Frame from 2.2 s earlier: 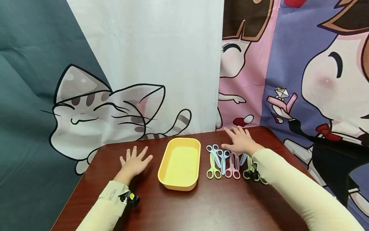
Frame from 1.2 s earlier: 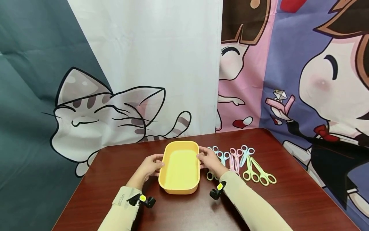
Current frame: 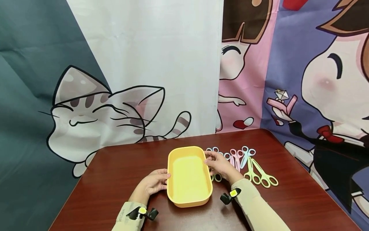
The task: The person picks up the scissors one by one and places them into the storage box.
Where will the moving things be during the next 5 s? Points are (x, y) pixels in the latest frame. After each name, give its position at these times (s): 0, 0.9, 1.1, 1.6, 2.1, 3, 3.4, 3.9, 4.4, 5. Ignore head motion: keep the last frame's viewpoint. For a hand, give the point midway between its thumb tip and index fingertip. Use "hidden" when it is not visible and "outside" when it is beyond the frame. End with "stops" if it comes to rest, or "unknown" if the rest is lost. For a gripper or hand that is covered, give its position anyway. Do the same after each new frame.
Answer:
blue scissors: (225, 157) (225, 157) (225, 157) (221, 163) (216, 153) (178, 166) (177, 168) (177, 167) (170, 172) (170, 172)
right hand: (203, 158) (224, 162) (224, 161) (225, 160) (219, 151) (184, 162) (186, 165) (187, 165) (184, 154) (212, 162)

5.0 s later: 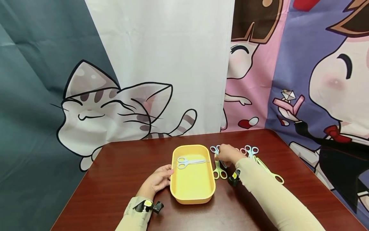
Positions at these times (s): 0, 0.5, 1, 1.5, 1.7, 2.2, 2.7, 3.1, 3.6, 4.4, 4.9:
green scissors: (219, 169) (219, 169) (217, 166) (207, 145) (194, 146) (190, 169) (189, 172) (188, 171) (187, 173) (181, 180) (181, 180)
right hand: (218, 160) (214, 165) (214, 162) (204, 145) (193, 147) (188, 169) (190, 172) (189, 169) (189, 169) (191, 155) (216, 150)

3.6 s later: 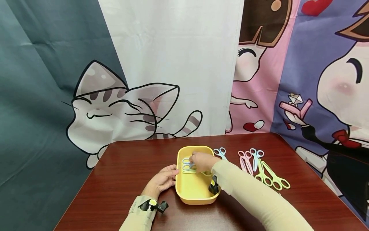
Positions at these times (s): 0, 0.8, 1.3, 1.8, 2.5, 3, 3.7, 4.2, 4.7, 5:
green scissors: (196, 171) (201, 177) stops
blue scissors: (222, 155) (222, 155) (222, 155) (223, 155) (206, 144) (192, 167) (192, 182) (193, 182) (195, 183) (197, 183)
right hand: (194, 170) (196, 156) (221, 152) (223, 159) (208, 149) (196, 167) (199, 182) (198, 181) (196, 179) (196, 174)

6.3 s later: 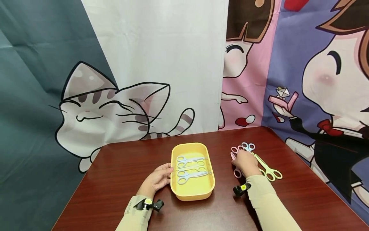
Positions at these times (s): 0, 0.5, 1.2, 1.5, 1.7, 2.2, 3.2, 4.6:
pink scissors: (236, 164) (230, 158) (191, 164) (190, 178) (191, 185) (191, 188) (196, 184) (196, 184)
right hand: (237, 163) (227, 156) (189, 164) (188, 179) (190, 185) (189, 190) (196, 171) (199, 166)

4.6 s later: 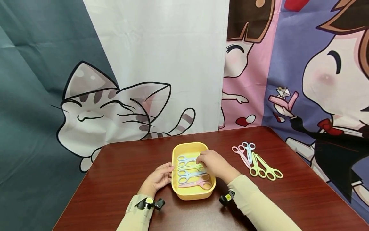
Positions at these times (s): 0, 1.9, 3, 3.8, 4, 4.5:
green scissors: (268, 168) (270, 163) (201, 147) (192, 159) stops
right hand: (200, 165) (272, 166) (202, 149) (190, 162) stops

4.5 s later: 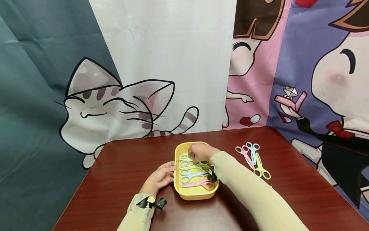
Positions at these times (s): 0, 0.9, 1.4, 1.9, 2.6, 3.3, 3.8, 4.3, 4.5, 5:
blue scissors: (253, 152) (253, 152) (253, 152) (253, 152) (252, 149) (230, 133) (194, 145) (189, 163) (189, 167) (190, 168)
right hand: (192, 161) (209, 142) (236, 139) (253, 149) (254, 153) (234, 140) (198, 149) (193, 166) (193, 169) (194, 169)

